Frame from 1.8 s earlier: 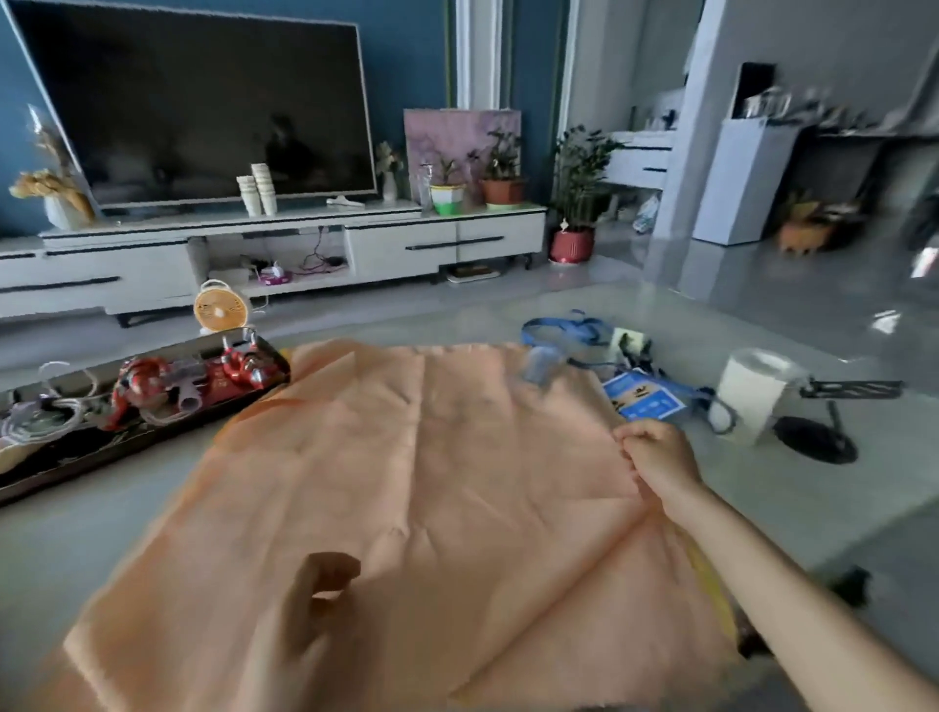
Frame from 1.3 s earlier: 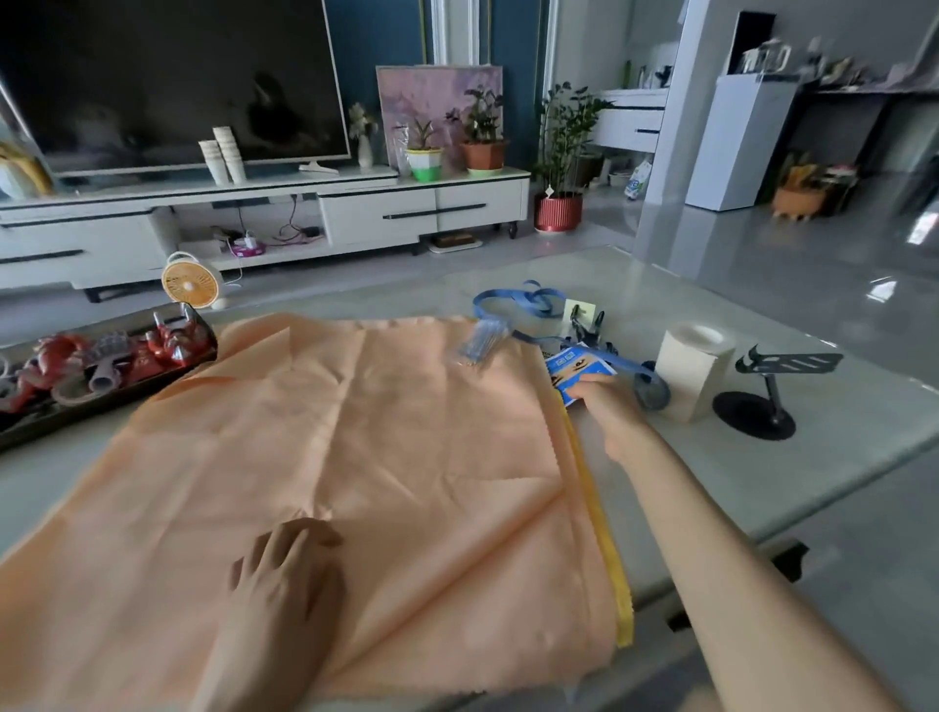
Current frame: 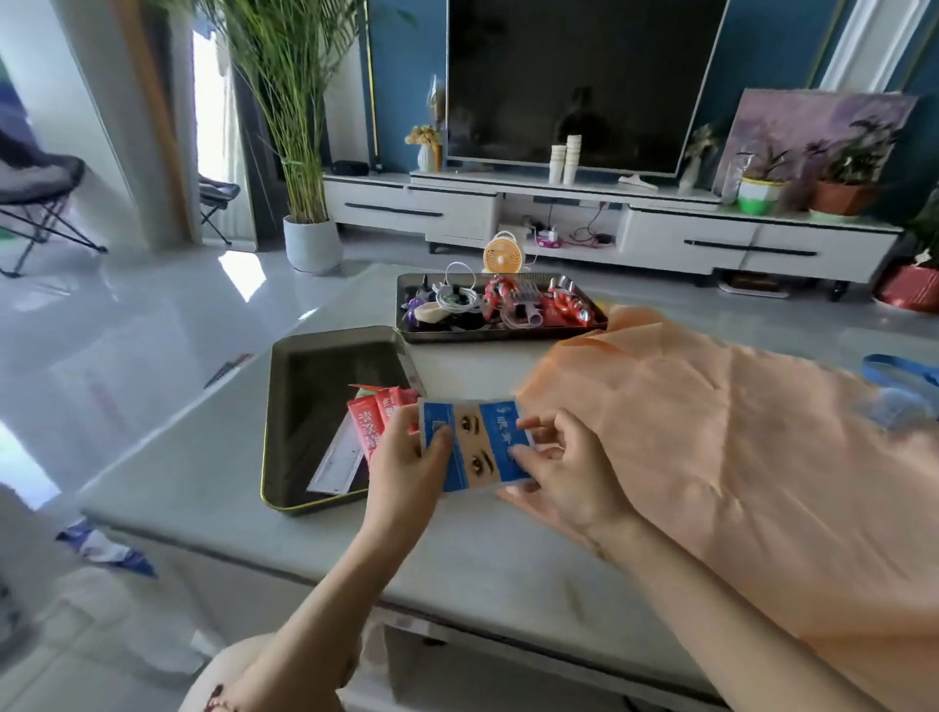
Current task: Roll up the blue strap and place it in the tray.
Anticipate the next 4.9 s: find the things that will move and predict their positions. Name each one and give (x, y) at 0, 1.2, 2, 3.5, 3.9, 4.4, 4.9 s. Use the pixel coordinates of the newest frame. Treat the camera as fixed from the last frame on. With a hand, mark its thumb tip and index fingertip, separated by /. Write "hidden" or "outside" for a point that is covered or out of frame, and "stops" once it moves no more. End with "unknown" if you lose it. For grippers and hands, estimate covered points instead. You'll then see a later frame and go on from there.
blue eye mask packet: (475, 443) (441, 435) stops
clear bag of cotton swabs: (895, 407) (895, 407) (897, 399) (317, 411) hidden hidden hidden
left hand: (446, 421)/(442, 416) (565, 469)/(589, 453) (740, 486)/(742, 481) (361, 443)/(343, 420) (681, 460)/(674, 438) (836, 492)/(819, 460) (853, 497)/(825, 454)
right hand: (510, 444)/(516, 429) (817, 463)/(805, 456) (843, 415)/(859, 389) (673, 470)/(665, 464) (908, 476)/(907, 465) outside (937, 424)/(936, 433)

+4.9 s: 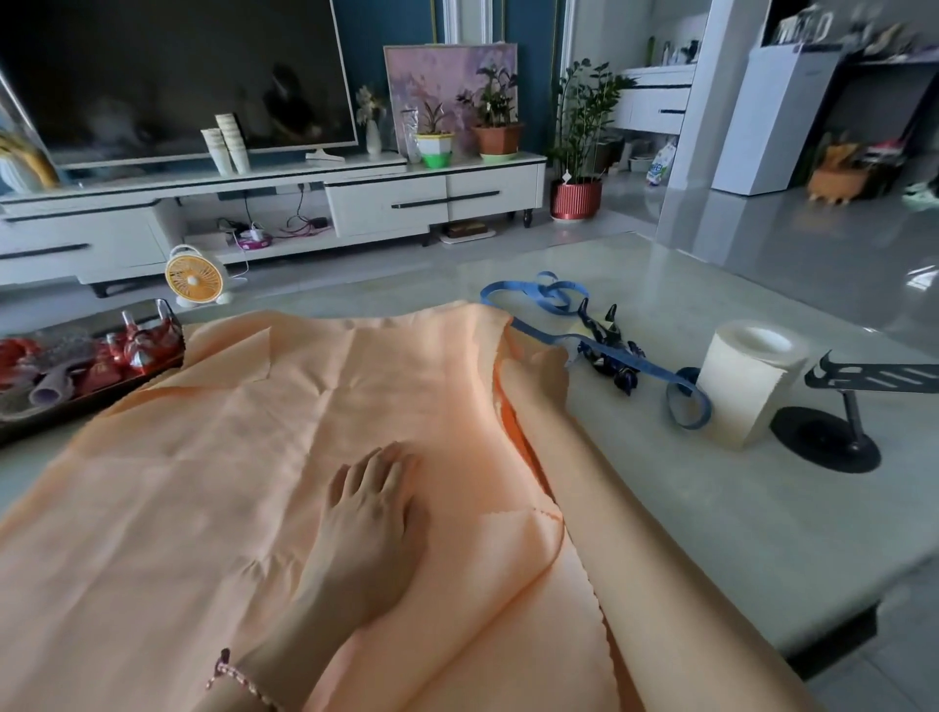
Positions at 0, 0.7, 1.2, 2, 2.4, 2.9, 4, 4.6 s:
clear ruler set case: hidden hidden (602, 497) (747, 554) (275, 589) outside hidden hidden
left hand: (413, 499)/(420, 435) (411, 491)/(412, 440) (436, 520)/(434, 479) (550, 695)/(558, 655) outside/(15, 696) unknown
right hand: (513, 353)/(522, 359) (529, 398)/(530, 358) (617, 520)/(594, 492) (871, 686)/(872, 648) (292, 689)/(309, 613) outside (476, 477)/(454, 472) (668, 453)/(661, 433)

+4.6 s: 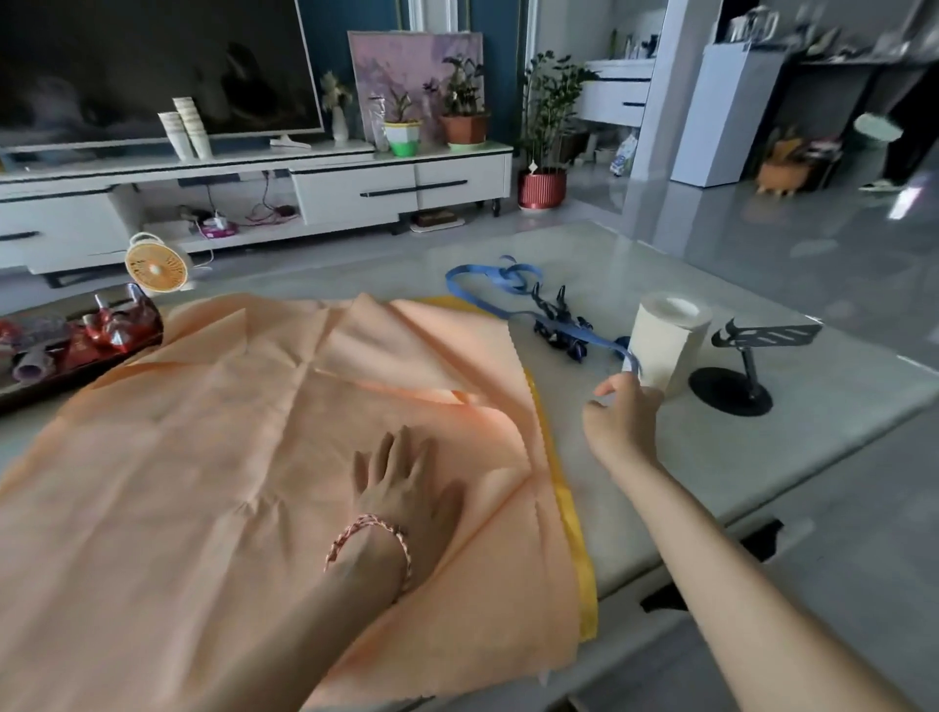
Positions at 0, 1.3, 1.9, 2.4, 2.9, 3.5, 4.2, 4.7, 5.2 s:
blue strap: (537, 316) (337, 417) (299, 454) (207, 464) (187, 473) (205, 473) (160, 487) (146, 496) (148, 496)
right hand: (603, 405)/(599, 389) (463, 427)/(485, 452) (377, 487)/(394, 473) (311, 484)/(305, 442) (302, 486)/(291, 471) (214, 528)/(206, 507) (153, 549)/(143, 555) (87, 667)/(90, 644) (127, 631)/(145, 632)

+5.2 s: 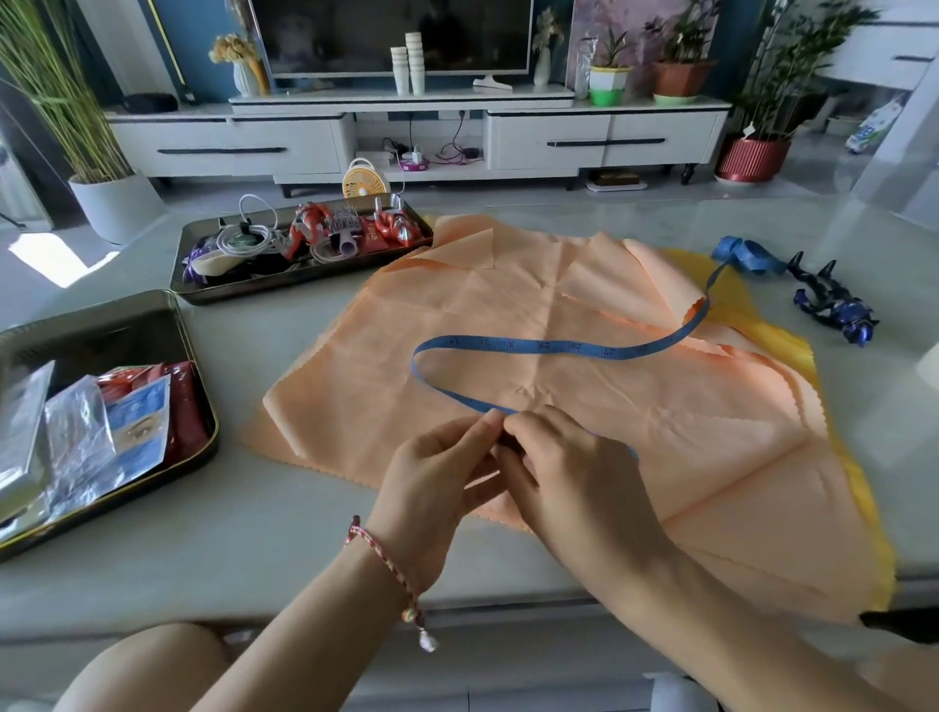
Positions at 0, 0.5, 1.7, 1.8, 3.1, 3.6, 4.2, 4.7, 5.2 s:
blue strap: (540, 346) (539, 352) (548, 353) (551, 352) (549, 353) (552, 356) (564, 355) stops
left hand: (502, 417)/(528, 427) (507, 430)/(524, 429) (513, 453)/(515, 444) (517, 437)/(517, 438) (498, 438)/(509, 481) (514, 415)/(530, 443) (520, 423)/(544, 452) (501, 461)/(509, 507) (532, 485)/(522, 523)
right hand: (499, 445)/(503, 451) (487, 445)/(496, 437) (500, 497)/(487, 480) (501, 469)/(506, 456) (480, 479)/(480, 465) (491, 432)/(481, 412) (496, 449)/(535, 439) (486, 501)/(480, 488) (485, 514)/(474, 473)

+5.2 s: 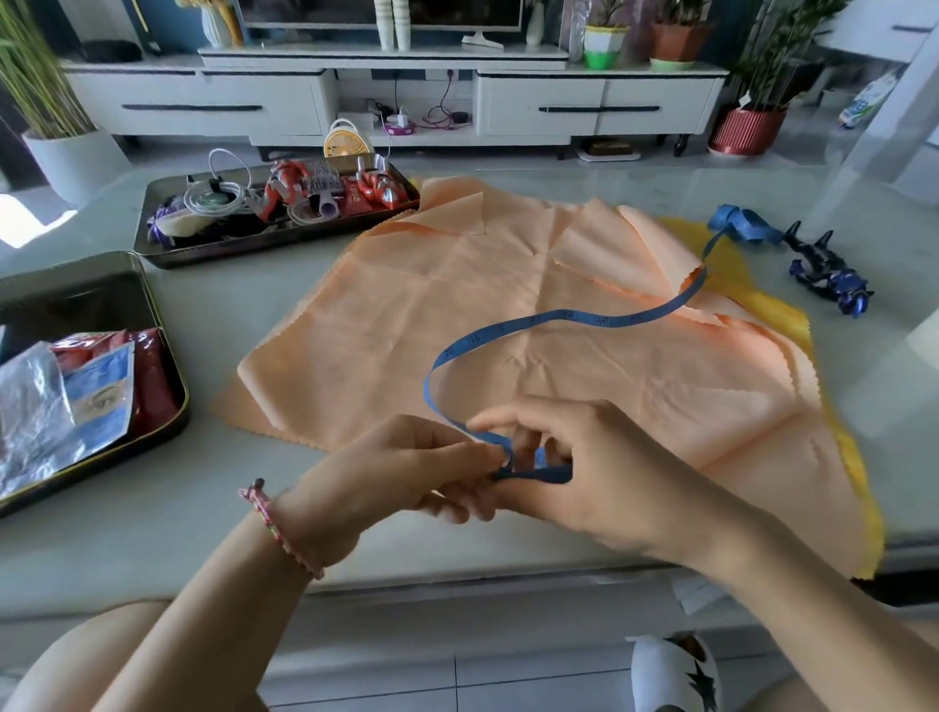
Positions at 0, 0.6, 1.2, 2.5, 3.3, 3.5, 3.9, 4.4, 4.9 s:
blue strap: (565, 314) (563, 319) (567, 323) (575, 333) (589, 331) (593, 328) (604, 338) (621, 350) (614, 328)
left hand: (526, 455)/(513, 495) (519, 444)/(502, 495) (511, 445)/(508, 500) (480, 415)/(497, 459) (515, 402)/(516, 453) (499, 424)/(510, 468) (501, 412)/(510, 464) (507, 440)/(523, 476) (514, 435)/(505, 478)
right hand: (475, 486)/(463, 443) (470, 493)/(454, 465) (475, 498)/(465, 473) (466, 464)/(468, 437) (474, 455)/(523, 434) (463, 467)/(503, 436) (469, 466)/(499, 441) (475, 506)/(468, 468) (470, 487)/(470, 435)

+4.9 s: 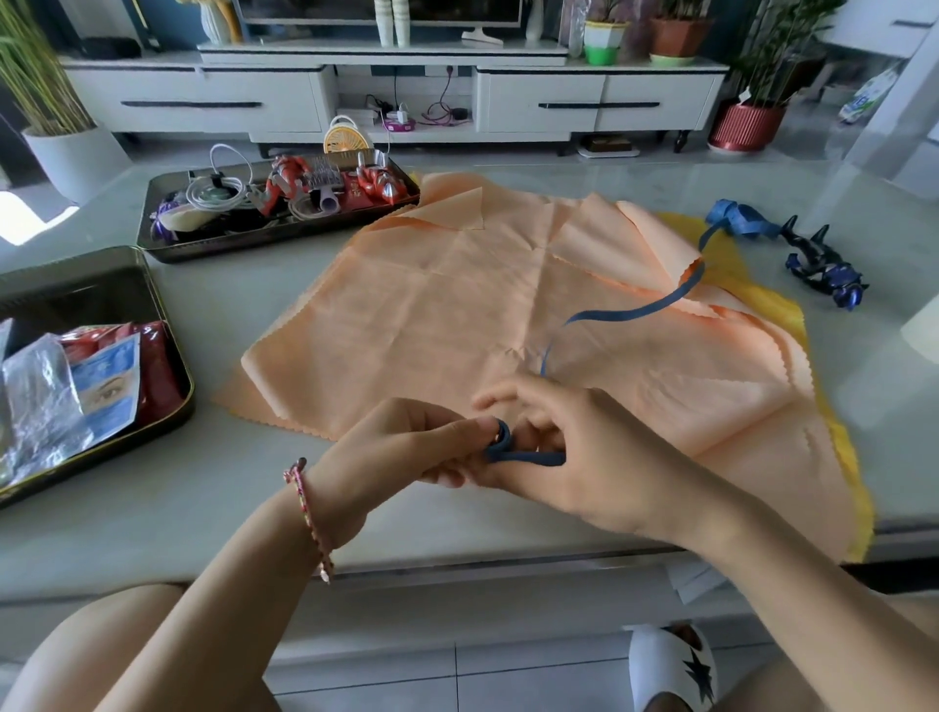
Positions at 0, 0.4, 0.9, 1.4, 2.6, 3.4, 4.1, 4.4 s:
blue strap: (609, 316) (603, 305) (606, 319) (610, 320) (663, 341) (688, 330) (687, 336) (693, 335)
left hand: (512, 420)/(503, 463) (514, 415)/(529, 446) (488, 455)/(495, 426) (494, 425)/(496, 414) (515, 416)/(530, 448) (537, 430)/(525, 477) (510, 446)/(511, 489) (517, 419)/(529, 463)
right hand: (469, 470)/(469, 421) (486, 439)/(511, 413) (480, 480)/(466, 449) (476, 447)/(494, 415) (476, 454)/(517, 419) (479, 491)/(465, 433) (494, 500)/(470, 449) (480, 458)/(516, 427)

